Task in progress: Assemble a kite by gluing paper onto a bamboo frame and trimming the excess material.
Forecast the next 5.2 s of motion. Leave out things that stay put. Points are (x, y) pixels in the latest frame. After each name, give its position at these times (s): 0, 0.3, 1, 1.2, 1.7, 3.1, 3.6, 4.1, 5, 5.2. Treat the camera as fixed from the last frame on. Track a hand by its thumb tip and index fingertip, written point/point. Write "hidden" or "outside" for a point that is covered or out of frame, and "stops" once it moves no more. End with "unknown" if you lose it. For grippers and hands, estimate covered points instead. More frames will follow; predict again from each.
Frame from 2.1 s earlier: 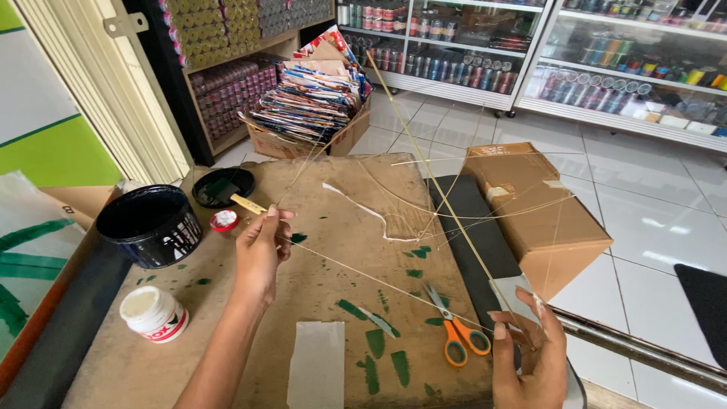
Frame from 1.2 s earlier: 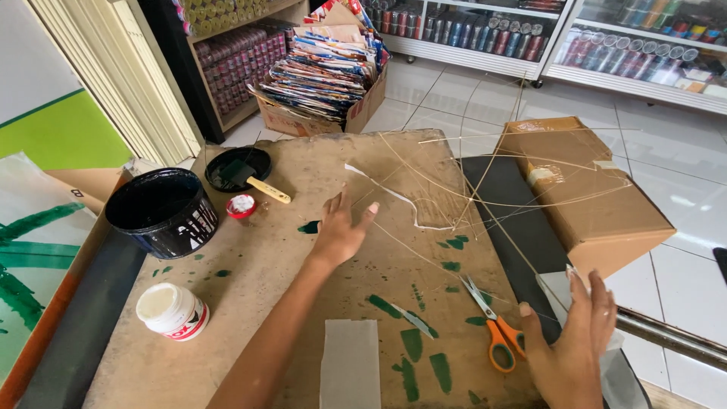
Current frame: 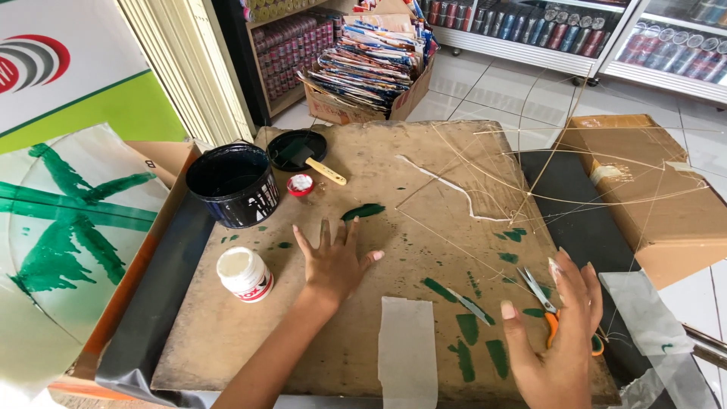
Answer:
left hand: (381, 252)/(356, 217) (379, 270)/(355, 234) (352, 263)/(353, 248) (320, 255)/(317, 234) (143, 296)/(162, 274) outside outside outside outside outside
right hand: (508, 311)/(552, 266) (495, 320)/(540, 272) (431, 294)/(441, 252) (402, 287)/(412, 247) (252, 321)/(259, 278) outside outside outside outside outside

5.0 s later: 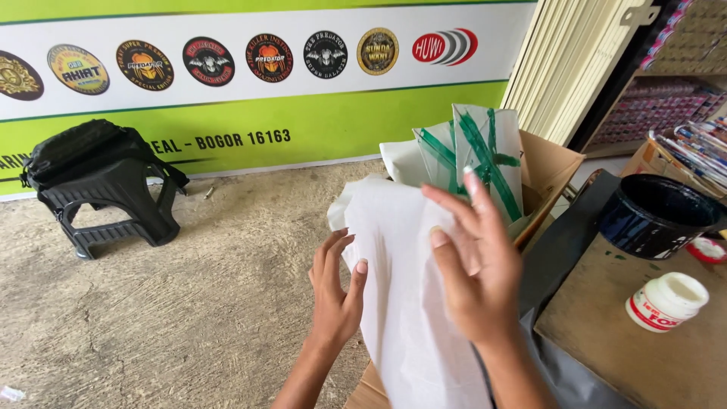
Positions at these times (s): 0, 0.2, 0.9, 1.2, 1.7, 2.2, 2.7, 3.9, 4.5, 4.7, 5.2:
large white kite paper sheet: (415, 290) (447, 291) outside outside outside outside outside outside outside outside outside
left hand: (362, 264)/(355, 238) (369, 254)/(364, 226) (666, 301)/(637, 234) outside/(726, 247) outside outside outside outside outside outside outside
right hand: (437, 237)/(469, 177) (546, 222)/(589, 150) outside outside outside outside outside outside outside outside outside

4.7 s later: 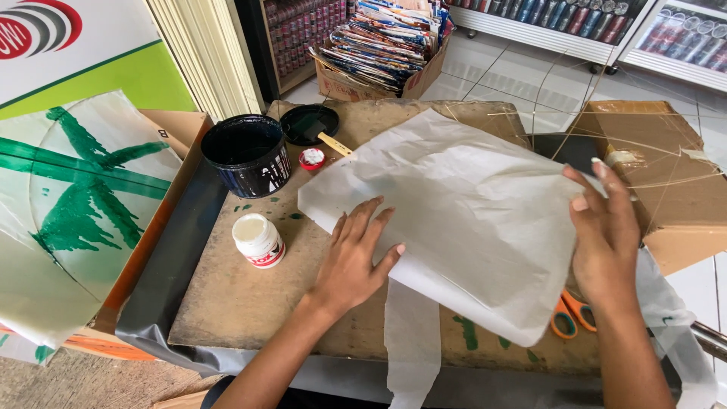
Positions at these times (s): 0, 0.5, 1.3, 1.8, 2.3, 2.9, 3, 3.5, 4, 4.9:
large white kite paper sheet: (454, 210) (437, 225) (440, 235) (433, 245) (425, 253) (438, 267) (439, 267) (457, 265) (456, 268) (452, 263)
left hand: (401, 246)/(393, 211) (427, 267)/(412, 220) (440, 316)/(437, 252) (403, 264)/(378, 221) (414, 289)/(394, 235) (407, 271)/(388, 221) (408, 265)/(388, 216) (414, 276)/(403, 214) (412, 269)/(401, 214) (389, 188)/(369, 162)
right hand: (578, 200)/(594, 167) (614, 251)/(572, 179) (565, 327)/(547, 228) (554, 355)/(537, 281) (553, 306)/(536, 266) (534, 279)/(527, 240) (524, 280)/(522, 236) (498, 272)/(496, 225) (471, 274)/(466, 231) (475, 275)/(466, 232)

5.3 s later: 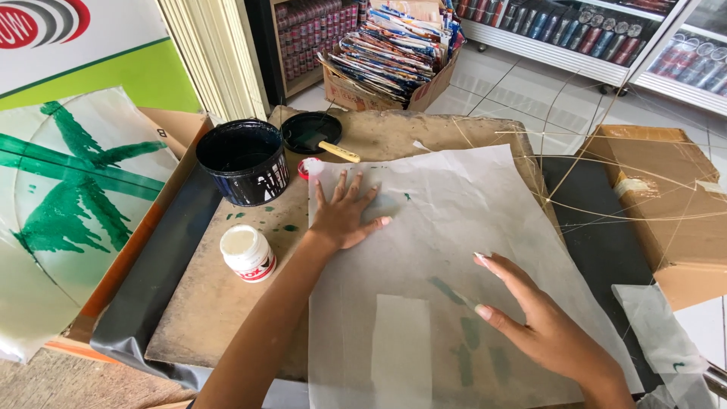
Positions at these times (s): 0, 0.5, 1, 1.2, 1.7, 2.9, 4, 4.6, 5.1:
large white kite paper sheet: (443, 278) (443, 280) (443, 280) (443, 280) (446, 279) (442, 272) (440, 274) (442, 278) (437, 263)
left hand: (389, 219)/(379, 185) (358, 209)/(346, 174) (338, 169)/(328, 156) (338, 167)/(331, 159) (352, 193)/(349, 181) (344, 196)/(336, 183) (373, 230)/(361, 201) (387, 256)/(375, 217) (404, 291)/(387, 242)
right hand: (484, 310)/(476, 260) (496, 315)/(494, 264) (505, 317)/(502, 262) (504, 315)/(499, 263) (424, 300)/(416, 255) (379, 224)/(377, 196) (410, 231)/(410, 195) (444, 233)/(461, 199) (438, 221)/(441, 185)

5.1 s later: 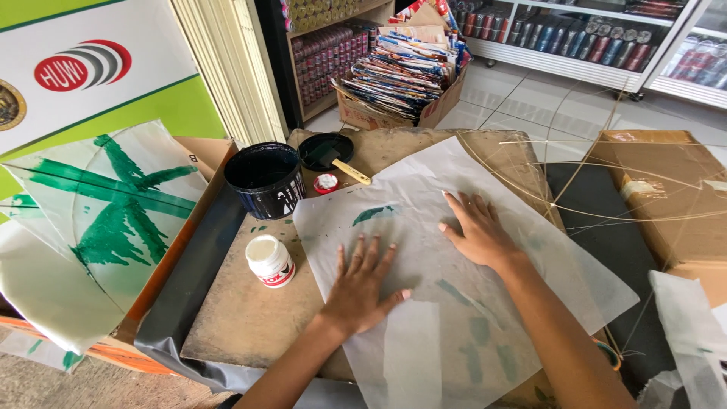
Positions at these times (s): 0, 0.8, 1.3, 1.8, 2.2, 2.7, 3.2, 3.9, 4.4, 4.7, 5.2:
bamboo kite frame with string: (565, 229) (565, 229) (565, 229) (565, 229) (565, 229) (557, 233) (593, 234) outside outside (585, 145) (470, 155)
large white kite paper sheet: (443, 267) (432, 260) (432, 261) (423, 258) (425, 257) (421, 259) (429, 258) (421, 253) (423, 259) stops
left hand: (410, 292)/(395, 248) (427, 318)/(421, 267) (429, 292)/(413, 255) (457, 293)/(446, 251) (533, 324)/(533, 290) (568, 333)/(566, 308) (597, 316)/(599, 267) (573, 305)/(545, 252) (591, 273)/(581, 226) (520, 265)/(509, 209) (410, 224)/(421, 238)
right hand: (444, 227)/(445, 193) (450, 227)/(449, 194) (449, 258)/(447, 225) (511, 245)/(511, 218) (599, 311)/(594, 283) (590, 343)/(587, 300) (665, 320)/(657, 291) outside outside (634, 286)/(628, 272) (514, 285)/(504, 272)

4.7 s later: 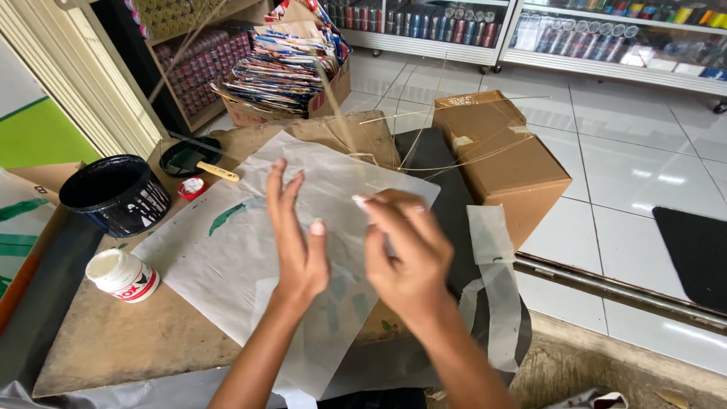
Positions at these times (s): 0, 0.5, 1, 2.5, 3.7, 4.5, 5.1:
bamboo kite frame with string: (335, 108) (288, 134) (288, 202) (289, 239) (292, 226) (289, 209) (290, 126)
left hand: (317, 218)/(304, 174) (240, 205)/(261, 217) (246, 241)/(236, 229) (299, 252)/(300, 225) (230, 223)/(233, 203) (146, 243)/(130, 208) (203, 217)/(199, 194)
right hand: (383, 213)/(357, 201) (334, 239)/(314, 228) (323, 287)/(305, 280) (326, 324)/(326, 298) (328, 322)/(318, 277) (361, 266)/(351, 230) (364, 262)/(366, 226)

